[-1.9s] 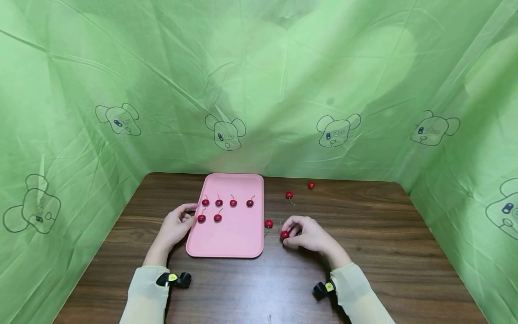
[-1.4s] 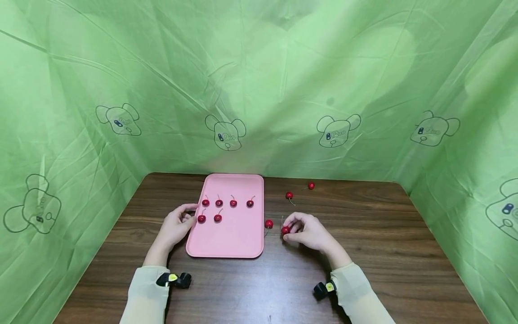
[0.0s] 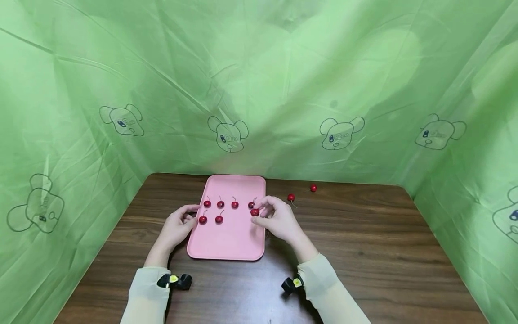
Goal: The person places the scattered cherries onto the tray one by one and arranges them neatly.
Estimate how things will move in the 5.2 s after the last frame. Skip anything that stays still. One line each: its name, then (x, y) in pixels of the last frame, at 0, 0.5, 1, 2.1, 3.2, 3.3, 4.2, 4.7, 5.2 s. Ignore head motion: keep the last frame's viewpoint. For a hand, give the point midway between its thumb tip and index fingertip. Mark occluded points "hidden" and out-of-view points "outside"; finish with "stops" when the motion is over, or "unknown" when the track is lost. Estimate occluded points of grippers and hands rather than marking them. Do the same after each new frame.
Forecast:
red cherry with stem: (254, 212) (240, 216) (235, 218) stops
right hand: (252, 215) (238, 219) (231, 221) (229, 223) (244, 214) (249, 211) (275, 214) (276, 222) (273, 226)

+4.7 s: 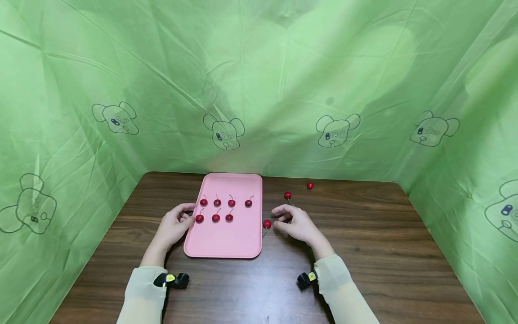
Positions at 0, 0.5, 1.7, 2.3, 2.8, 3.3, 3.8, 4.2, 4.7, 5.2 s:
red cherry with stem: (267, 224) (267, 224) (267, 225) (279, 218) (283, 219) (284, 219) (285, 221) (285, 222) (286, 219) (287, 214)
right hand: (273, 220) (270, 224) (265, 228) (277, 221) (280, 223) (282, 221) (282, 224) (283, 225) (284, 223) (285, 217)

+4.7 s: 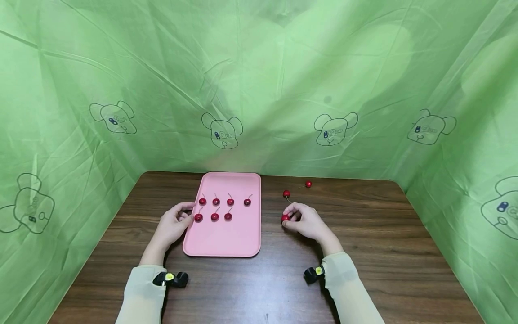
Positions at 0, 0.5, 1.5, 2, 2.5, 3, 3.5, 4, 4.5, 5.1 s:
red cherry with stem: (285, 218) (286, 213) (270, 203) (251, 202) (244, 213) (245, 217) stops
right hand: (283, 222) (284, 215) (268, 205) (248, 203) (242, 216) (243, 220) (244, 222) (245, 220) (254, 210) (273, 195)

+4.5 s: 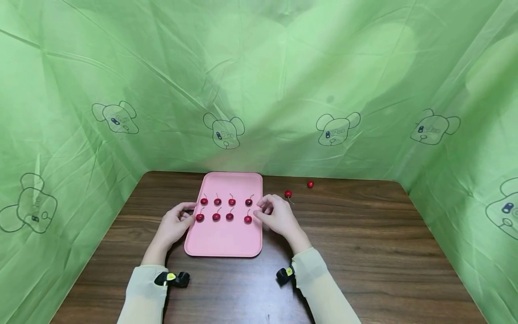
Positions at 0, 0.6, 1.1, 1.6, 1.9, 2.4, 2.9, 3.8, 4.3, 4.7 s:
red cherry with stem: (288, 193) (288, 193) (288, 193) (288, 194) (288, 196) (287, 204) (283, 209) (276, 206) (246, 208) (227, 214)
right hand: (256, 211) (275, 195) (288, 190) (287, 194) (288, 196) (287, 203) (282, 210) (274, 209) (244, 212) (223, 218)

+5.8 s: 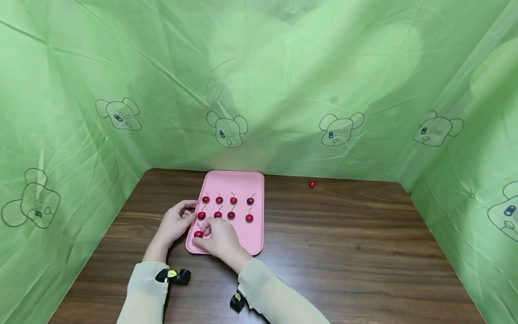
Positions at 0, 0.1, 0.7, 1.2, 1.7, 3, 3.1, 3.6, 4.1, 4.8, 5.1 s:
right hand: (195, 239) (195, 239) (199, 238) (227, 212) (286, 182) (310, 188) (309, 188) (308, 190) stops

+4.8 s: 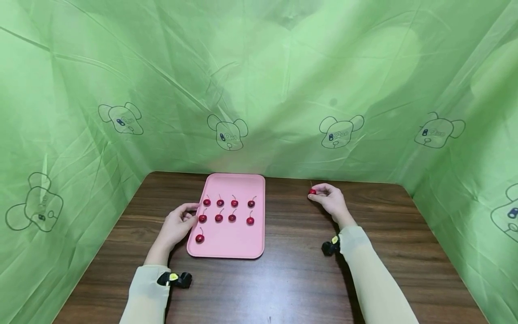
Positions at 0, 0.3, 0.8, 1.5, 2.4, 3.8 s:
red cherry with stem: (312, 192) (311, 194) (297, 194) (255, 209) (226, 225) (217, 238)
right hand: (311, 194) (309, 196) (294, 195) (251, 211) (221, 229) (212, 242)

